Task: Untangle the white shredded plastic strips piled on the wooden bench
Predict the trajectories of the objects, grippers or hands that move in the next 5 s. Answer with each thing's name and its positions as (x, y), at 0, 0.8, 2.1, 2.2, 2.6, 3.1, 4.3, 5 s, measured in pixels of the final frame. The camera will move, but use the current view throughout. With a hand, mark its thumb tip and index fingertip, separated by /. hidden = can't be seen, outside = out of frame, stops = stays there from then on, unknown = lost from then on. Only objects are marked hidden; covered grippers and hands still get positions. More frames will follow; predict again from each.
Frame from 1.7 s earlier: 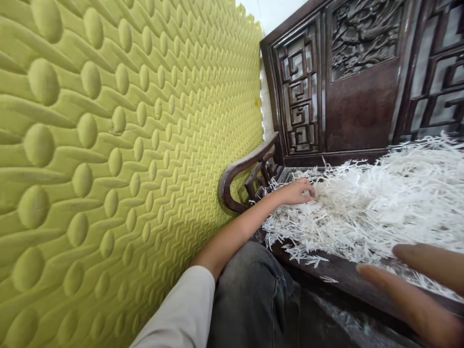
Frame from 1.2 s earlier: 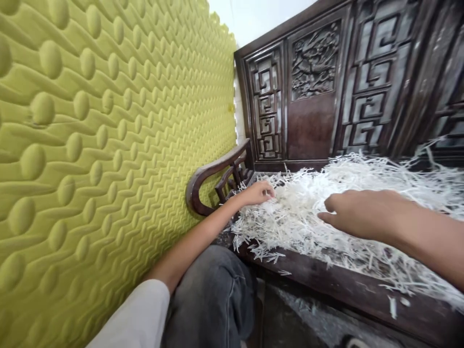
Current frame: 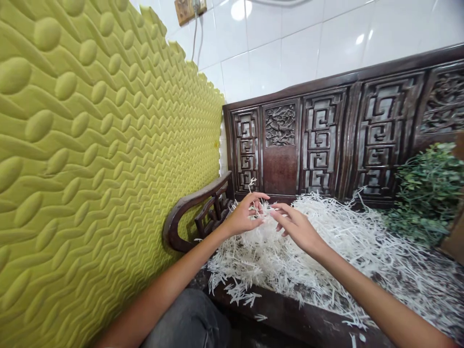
tangled bunch of white plastic strips: (267, 217) (254, 202) (280, 209) (281, 210) (279, 211) (275, 215) (272, 216) (261, 225)
left hand: (267, 222)/(269, 200) (248, 203)/(247, 207) (276, 203)/(276, 208) (275, 203)/(275, 208) (271, 211)/(263, 217) (271, 219)/(265, 230) (261, 210)/(264, 213) (244, 214)/(244, 217)
right hand: (273, 214)/(270, 209) (296, 198)/(297, 200) (276, 206)/(278, 199) (274, 210)/(274, 205) (268, 219)/(273, 218) (265, 232)/(266, 224) (267, 223)/(282, 230) (251, 230)/(265, 238)

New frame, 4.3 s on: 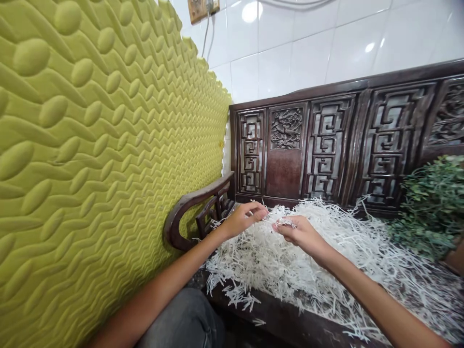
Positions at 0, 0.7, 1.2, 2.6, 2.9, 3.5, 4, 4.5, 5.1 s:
tangled bunch of white plastic strips: (276, 218) (265, 227) (289, 219) (295, 212) (294, 209) (292, 213) (287, 215) (283, 224) (311, 236)
left hand: (266, 212)/(268, 216) (246, 215)/(246, 218) (271, 211)/(268, 224) (297, 227)/(287, 216) (298, 226)/(284, 204) (276, 210)/(269, 226) (272, 212)/(267, 231) (276, 216)/(275, 234) (288, 207)/(281, 228)
right hand: (271, 225)/(286, 234) (255, 232)/(268, 240) (278, 222)/(294, 234) (281, 214)/(286, 223) (283, 204)/(288, 217) (276, 212)/(278, 228) (270, 224)/(287, 235) (274, 232)/(283, 242) (285, 229)/(298, 249)

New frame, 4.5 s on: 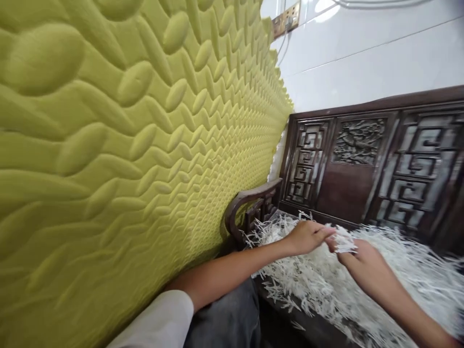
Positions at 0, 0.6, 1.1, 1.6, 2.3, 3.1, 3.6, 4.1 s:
tangled bunch of white plastic strips: (342, 241) (380, 259) (395, 266) outside (375, 283) (363, 280) (339, 314) (376, 280)
left hand: (334, 231)/(329, 248) (352, 225)/(339, 243) (357, 220)/(349, 242) (290, 205)/(287, 219) (346, 244)/(336, 256) (338, 257)/(331, 267) (300, 218)/(300, 225) (337, 243)/(336, 249)
right hand: (331, 245)/(339, 258) (349, 242)/(362, 267) (358, 245)/(364, 268) (404, 278)/(406, 302) (349, 263)/(363, 292) (340, 265)/(340, 278) (323, 305)/(336, 324) (353, 279)/(351, 264)

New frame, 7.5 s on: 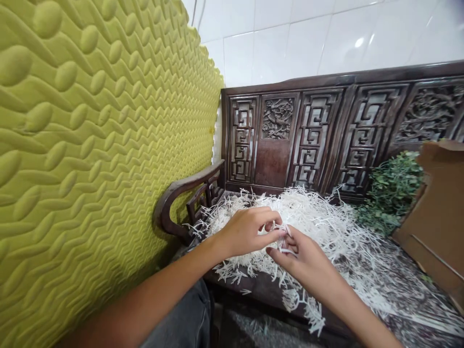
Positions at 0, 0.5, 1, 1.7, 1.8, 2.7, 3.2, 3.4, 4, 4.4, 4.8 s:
tangled bunch of white plastic strips: (287, 256) (290, 277) (285, 249) (273, 247) (267, 247) (290, 256) (302, 255) (306, 258) (307, 268) (300, 268) (283, 297)
left hand: (285, 234)/(282, 232) (259, 216)/(256, 223) (274, 222)/(264, 216) (254, 218)/(251, 230) (250, 218)/(249, 229) (287, 229)/(290, 220) (292, 222)/(292, 226) (298, 219)/(299, 225) (309, 248)/(298, 247) (296, 237)/(275, 248) (267, 215)/(264, 220)
right hand: (272, 247)/(272, 242) (274, 236)/(271, 242) (277, 233)/(276, 219) (268, 227)/(268, 240) (263, 227)/(266, 240) (276, 224)/(285, 221) (291, 235)/(290, 228) (298, 235)/(293, 230) (298, 253)/(297, 267) (290, 253)/(292, 266) (280, 284)/(282, 306)

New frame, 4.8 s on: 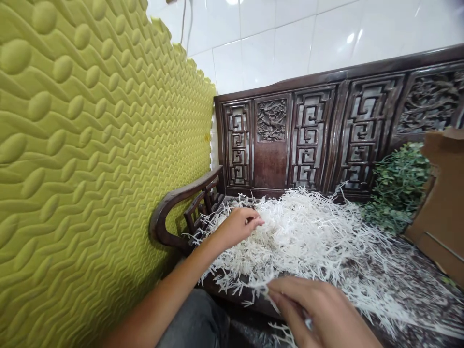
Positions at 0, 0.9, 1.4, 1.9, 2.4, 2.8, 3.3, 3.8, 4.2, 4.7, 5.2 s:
tangled bunch of white plastic strips: (279, 314) (307, 287) (304, 272) (303, 279) (313, 294) (314, 290) (317, 289) (327, 291) (294, 297) (302, 287) (324, 280)
left hand: (264, 222)/(262, 227) (298, 331)/(310, 259) (307, 274)/(293, 281) (289, 235)/(280, 257) (252, 203)/(252, 210) (282, 228)/(278, 238) (294, 266)/(290, 255) (259, 228)/(254, 217) (288, 252)/(271, 264) (289, 221)/(274, 240) (308, 215)/(302, 229)
right hand: (275, 299)/(279, 325) (316, 236)/(312, 243) (307, 239)/(304, 240) (292, 247)/(295, 264) (297, 250)/(305, 263) (298, 247)/(304, 261) (303, 245)/(314, 268) (312, 248)/(320, 263) (275, 269)/(283, 288) (287, 245)/(301, 274) (310, 244)/(319, 267)

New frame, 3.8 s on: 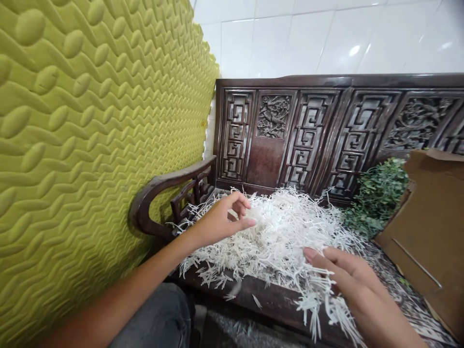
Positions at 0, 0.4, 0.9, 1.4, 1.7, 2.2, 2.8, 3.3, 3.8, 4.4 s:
tangled bunch of white plastic strips: (319, 292) (289, 298) (298, 288) (317, 281) (311, 318) (298, 295) (295, 306) (302, 275) (298, 277) (280, 293)
left hand: (255, 223)/(250, 212) (287, 251)/(267, 262) (289, 219)/(271, 237) (307, 214)/(298, 228) (246, 178)/(242, 190) (299, 256)/(282, 251) (238, 210)/(237, 215) (308, 314)/(287, 258) (285, 260)/(276, 264) (256, 246)/(259, 238)
right hand: (309, 248)/(312, 263) (270, 267)/(275, 287) (286, 244)/(297, 274) (309, 244)/(314, 268) (304, 269)/(305, 297) (286, 262)/(284, 276) (289, 265)/(296, 285) (297, 257)/(292, 277) (289, 262)/(301, 287) (278, 272)/(288, 295)

